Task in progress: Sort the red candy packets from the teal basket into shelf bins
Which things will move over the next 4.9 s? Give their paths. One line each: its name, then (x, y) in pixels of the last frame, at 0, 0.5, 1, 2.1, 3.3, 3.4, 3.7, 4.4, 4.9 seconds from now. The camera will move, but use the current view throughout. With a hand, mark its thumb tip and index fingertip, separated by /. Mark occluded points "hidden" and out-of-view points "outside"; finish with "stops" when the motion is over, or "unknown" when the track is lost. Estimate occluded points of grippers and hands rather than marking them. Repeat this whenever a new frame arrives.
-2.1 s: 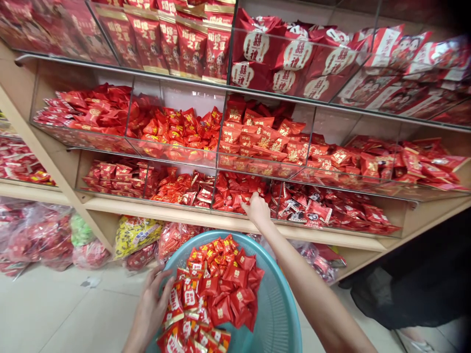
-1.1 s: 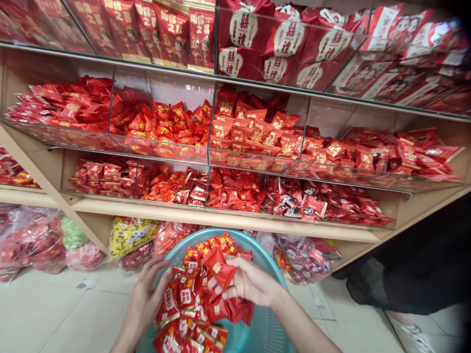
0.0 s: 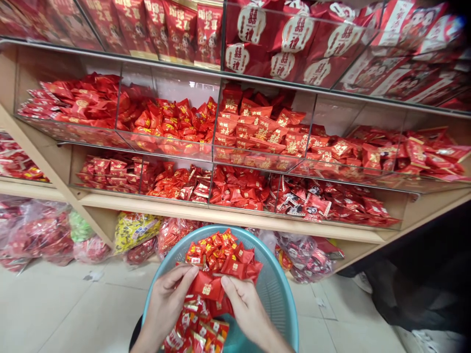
red candy packet with gold label: (208, 287) (206, 294) (216, 290) (241, 261) (242, 254) stops
left hand: (197, 273)/(201, 276) (201, 274)/(203, 286) (208, 274)/(213, 266) (178, 279)/(184, 277) (168, 273)/(169, 271) (166, 273)/(167, 270) (168, 276)/(169, 270) stops
right hand: (224, 280)/(227, 304) (220, 284)/(214, 272) (223, 289)/(223, 283) (241, 257)/(246, 261) (247, 244)/(252, 253) (250, 233)/(253, 241) (242, 202)/(242, 201) (239, 197)/(238, 196) (253, 187)/(252, 191)

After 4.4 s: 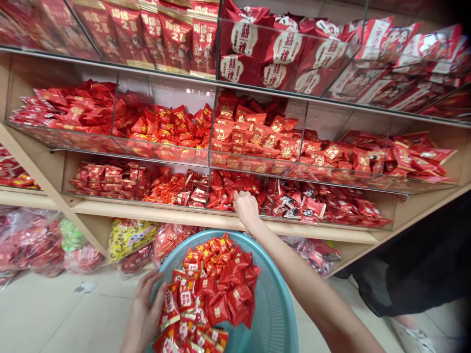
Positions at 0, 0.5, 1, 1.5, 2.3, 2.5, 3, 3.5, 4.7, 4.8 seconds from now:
red candy packet with gold label: hidden hidden (244, 234) (229, 259) (225, 267) (224, 268) hidden hidden hidden hidden
red candy packet with gold label: hidden hidden hidden hidden hidden hidden hidden (235, 194) (242, 260) (244, 259)
right hand: (236, 202)/(235, 201) (250, 192)/(249, 195) (256, 229)/(259, 234) (233, 252)/(239, 257) (234, 267)/(229, 268) (229, 261)/(230, 263) (218, 205)/(214, 203) (231, 192)/(228, 195) (253, 270)/(243, 261) (257, 262)/(249, 256)

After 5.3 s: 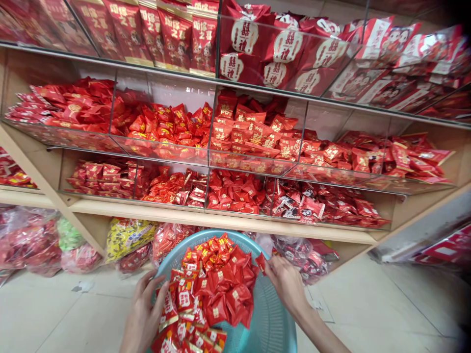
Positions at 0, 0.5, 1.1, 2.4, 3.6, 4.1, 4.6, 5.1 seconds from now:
red candy packet with gold label: (261, 263) (257, 264) (261, 280) (255, 296) hidden (255, 301) (252, 300) (254, 297)
right hand: (267, 263)/(270, 272) (262, 260)/(263, 268) (267, 279)/(269, 291) (269, 306)/(256, 305) unknown

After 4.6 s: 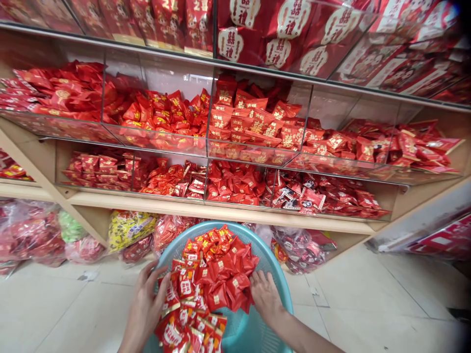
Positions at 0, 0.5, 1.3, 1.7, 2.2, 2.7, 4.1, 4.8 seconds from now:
red candy packet with gold label: hidden hidden hidden hidden (233, 193) (232, 224) (262, 275) (258, 279)
right hand: (256, 292)/(248, 280) (255, 289)/(250, 272) (252, 252)/(250, 247) (231, 197)/(226, 195) (231, 191)/(229, 194) (247, 227)/(244, 231) (265, 290)/(263, 294) (254, 289)/(259, 294)

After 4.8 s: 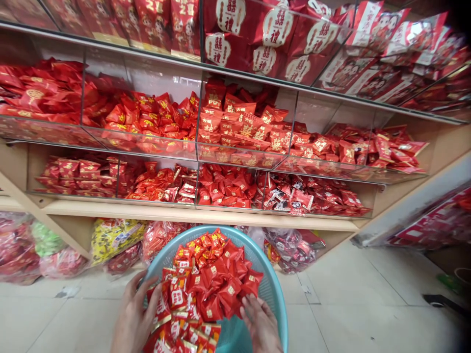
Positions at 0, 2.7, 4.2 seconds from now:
left hand: (158, 288)/(159, 280) (171, 247)/(174, 243) (177, 253)/(177, 246)
right hand: (248, 293)/(253, 298) (245, 181)/(238, 169) (245, 216)/(245, 202)

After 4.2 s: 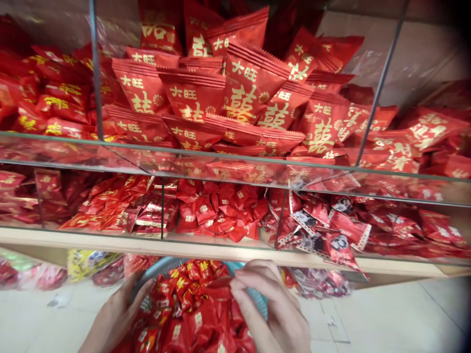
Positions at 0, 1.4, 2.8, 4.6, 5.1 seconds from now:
red candy packet with gold label: (222, 289) outside outside (238, 337) (238, 337)
left hand: (147, 300)/(152, 283) outside/(193, 352) outside unknown
right hand: (238, 293)/(236, 276) outside outside (260, 299)/(257, 293) (238, 234)/(238, 220)

